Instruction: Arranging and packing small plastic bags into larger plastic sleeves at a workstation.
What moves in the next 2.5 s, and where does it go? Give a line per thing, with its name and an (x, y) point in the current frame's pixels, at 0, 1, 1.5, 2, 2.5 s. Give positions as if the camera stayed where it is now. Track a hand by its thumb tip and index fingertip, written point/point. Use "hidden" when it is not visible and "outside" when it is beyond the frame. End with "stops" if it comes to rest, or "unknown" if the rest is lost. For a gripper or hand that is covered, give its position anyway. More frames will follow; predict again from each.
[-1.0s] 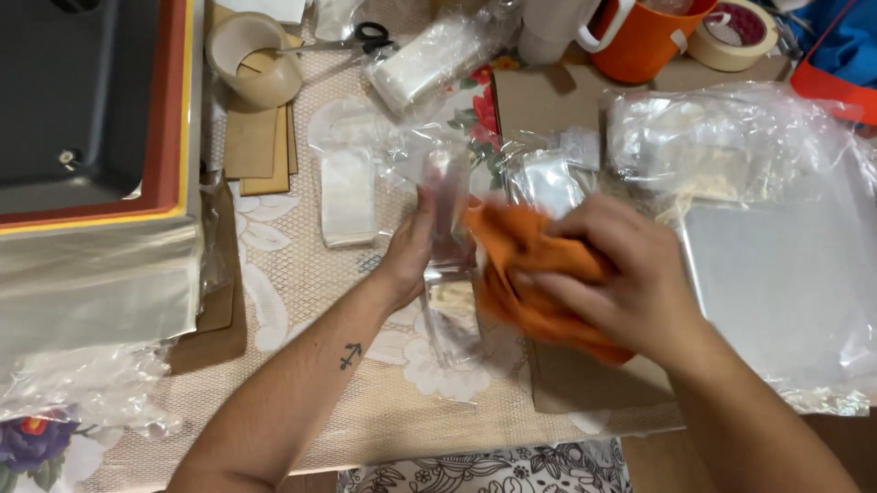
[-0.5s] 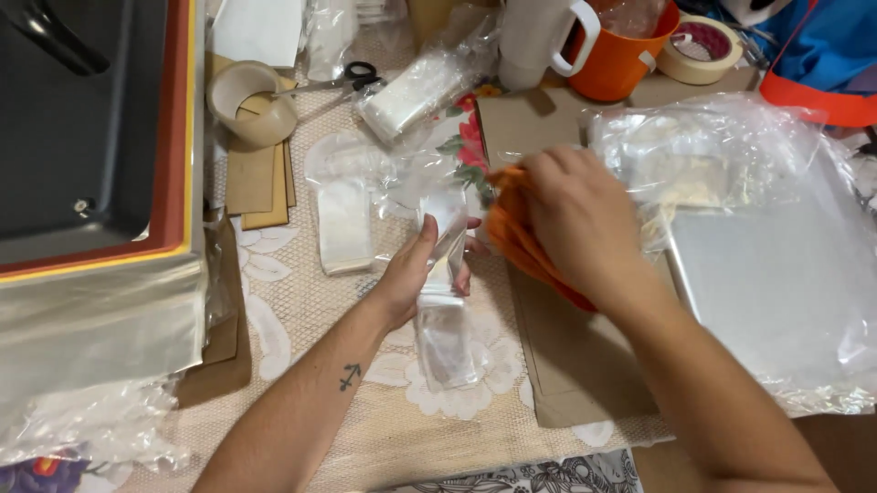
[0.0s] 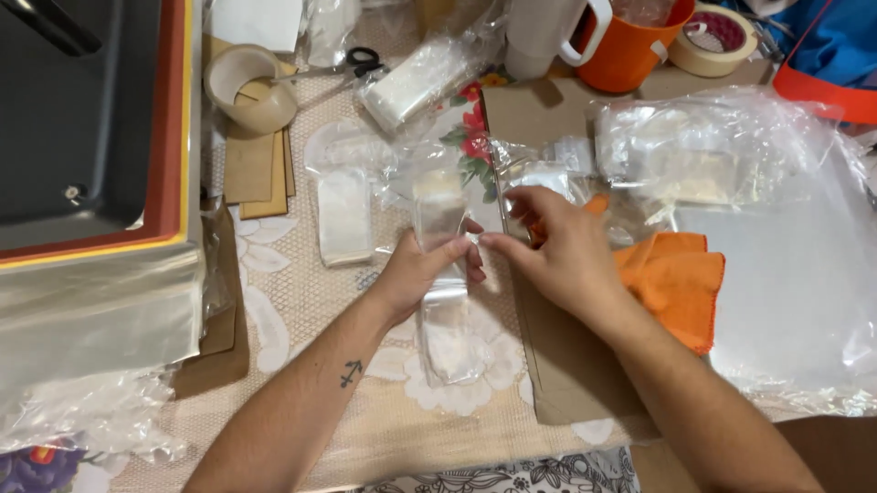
orange cloth: (660, 281) (660, 281) (660, 281) (621, 267) (544, 333)
left hand: (472, 235)/(480, 237) (474, 239)/(477, 228) (432, 202)/(465, 220) (447, 210)/(471, 230) (447, 211)/(469, 231)
right hand: (490, 237)/(508, 196) (474, 227)/(490, 200) (481, 294)/(472, 291) (551, 271)/(546, 239) (484, 410)/(458, 414)

